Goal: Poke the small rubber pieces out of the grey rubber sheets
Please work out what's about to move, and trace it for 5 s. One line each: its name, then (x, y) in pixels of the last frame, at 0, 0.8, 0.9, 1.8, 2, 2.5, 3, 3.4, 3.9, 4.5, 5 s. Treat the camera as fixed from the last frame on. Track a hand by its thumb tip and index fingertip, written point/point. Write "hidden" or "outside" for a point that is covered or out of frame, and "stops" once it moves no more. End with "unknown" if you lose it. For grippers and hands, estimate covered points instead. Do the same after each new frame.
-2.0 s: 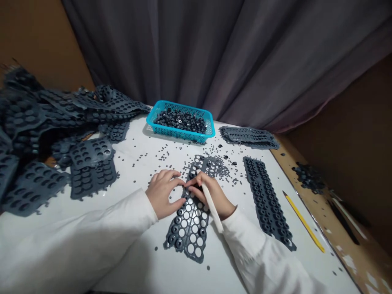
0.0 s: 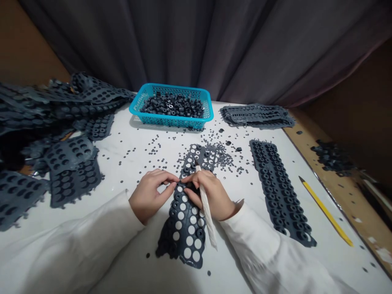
white stick-like poking tool: (206, 206) (206, 206) (205, 206) (205, 205) (206, 206) (206, 206) (206, 205) (206, 206) (207, 205) (205, 211) (215, 218)
left hand: (175, 182)/(179, 183) (173, 180)/(176, 182) (173, 180)/(176, 182) (168, 183)/(173, 185) (168, 183)/(172, 185) (167, 182)/(171, 184) (166, 182)/(171, 183) (167, 183)/(172, 184) (171, 185)/(175, 185) (175, 188)/(177, 188) (179, 190)/(182, 193)
right hand: (189, 189)/(197, 191) (189, 189)/(197, 191) (189, 189)/(197, 191) (190, 189)/(198, 191) (190, 189)/(198, 191) (190, 188)/(199, 191) (190, 189)/(199, 191) (191, 189)/(199, 191) (190, 189)/(200, 191) (183, 192)/(197, 194) (189, 193)/(205, 189)

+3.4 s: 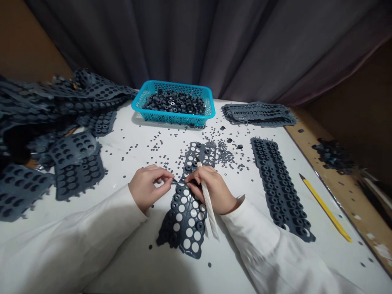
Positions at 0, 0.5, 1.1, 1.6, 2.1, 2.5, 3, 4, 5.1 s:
white stick-like poking tool: (207, 200) (208, 200) (206, 205) (216, 212) (216, 209) (211, 206) (224, 199) (222, 198) (231, 204)
left hand: (169, 178)/(173, 179) (172, 180)/(177, 180) (177, 183)/(179, 183) (181, 185)/(184, 188) (179, 185)/(183, 190) (180, 186)/(183, 191) (176, 194)/(183, 179) (177, 191)/(182, 193) (168, 177)/(169, 176)
right hand: (192, 184)/(201, 186) (191, 184)/(201, 186) (185, 187)/(198, 189) (190, 188)/(207, 184) (194, 190)/(209, 186) (195, 190)/(209, 186) (208, 181)/(205, 178) (198, 193)/(201, 194) (202, 192)/(204, 195)

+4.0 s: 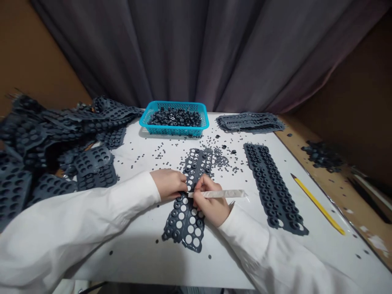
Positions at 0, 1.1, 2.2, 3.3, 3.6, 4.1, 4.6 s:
white stick-like poking tool: (217, 194) (224, 199) (216, 239) outside (242, 199) (210, 205) (211, 207)
small dark rubber ring: hidden (169, 179) (185, 201) hidden hidden hidden hidden
left hand: (179, 193)/(184, 194) (171, 178)/(172, 178) (182, 184)/(183, 192) (178, 202)/(180, 199) (177, 200)/(181, 199) (174, 202)/(182, 201) (180, 197)/(179, 201)
right hand: (197, 192)/(199, 192) (200, 191)/(202, 192) (191, 220)/(205, 217) outside/(366, 113) (216, 188)/(204, 186) (192, 200)/(189, 207) (192, 202)/(190, 211)

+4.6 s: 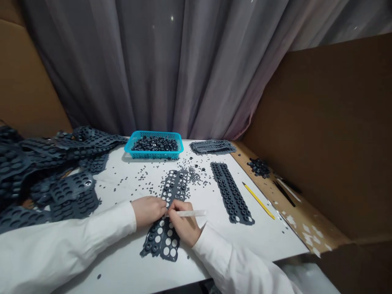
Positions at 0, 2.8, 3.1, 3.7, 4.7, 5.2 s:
white stick-like poking tool: (187, 213) hidden (221, 235) (188, 221) (186, 226) (193, 232)
left hand: (162, 211)/(160, 216) (148, 241)/(142, 239) (153, 247)/(140, 260) (150, 226)/(158, 224) (150, 208)/(150, 210) (150, 212)/(148, 221)

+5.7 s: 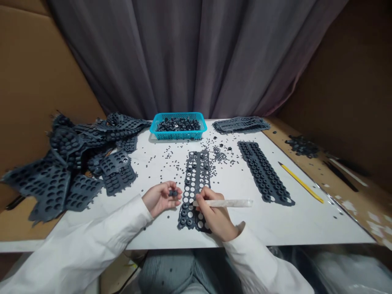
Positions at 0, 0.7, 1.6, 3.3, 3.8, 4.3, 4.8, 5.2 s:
white stick-like poking tool: (222, 203) (219, 204) (217, 204) (313, 127) (228, 225) (222, 228) (223, 230) (225, 231)
small dark rubber ring: (173, 194) hidden (166, 184) hidden hidden hidden hidden hidden
left hand: (172, 193)/(175, 188) (181, 197)/(189, 201) (178, 186)/(176, 187) (180, 211)/(185, 209) (181, 216)/(189, 211) (182, 217)/(188, 216) (188, 211)/(186, 215) (178, 197)/(175, 196)
right hand: (198, 194)/(202, 205) (197, 198)/(201, 209) (197, 198)/(202, 209) (298, 118)/(290, 119) (201, 214)/(202, 220) (199, 216)/(199, 223) stops

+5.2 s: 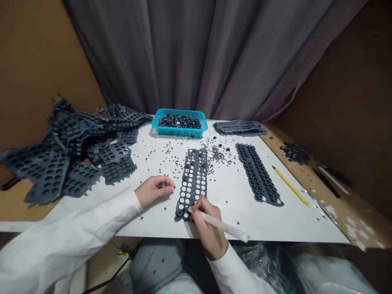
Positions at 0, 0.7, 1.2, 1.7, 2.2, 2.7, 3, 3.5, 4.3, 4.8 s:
white stick-like poking tool: (218, 224) (230, 226) (212, 239) (230, 196) (240, 211) (223, 245) (218, 241) (216, 235) (232, 223) (215, 202)
small dark rubber ring: (161, 187) (180, 195) (198, 202) (213, 182) hidden hidden hidden hidden hidden hidden
left hand: (176, 190)/(173, 189) (183, 210)/(183, 204) (192, 200)/(193, 192) (176, 215)/(184, 211) (178, 215)/(183, 213) (178, 216)/(183, 213) (178, 216)/(182, 214) (184, 209)/(180, 215) (179, 218)/(184, 212) (179, 215)/(180, 211)
right hand: (195, 208)/(195, 216) (202, 207)/(202, 214) (192, 210)/(206, 207) (213, 185)/(225, 179) (217, 183)/(210, 181) (194, 222)/(197, 231) (194, 222)/(196, 230) (194, 220)/(199, 229) (202, 213)/(202, 211) (190, 201)/(195, 208)

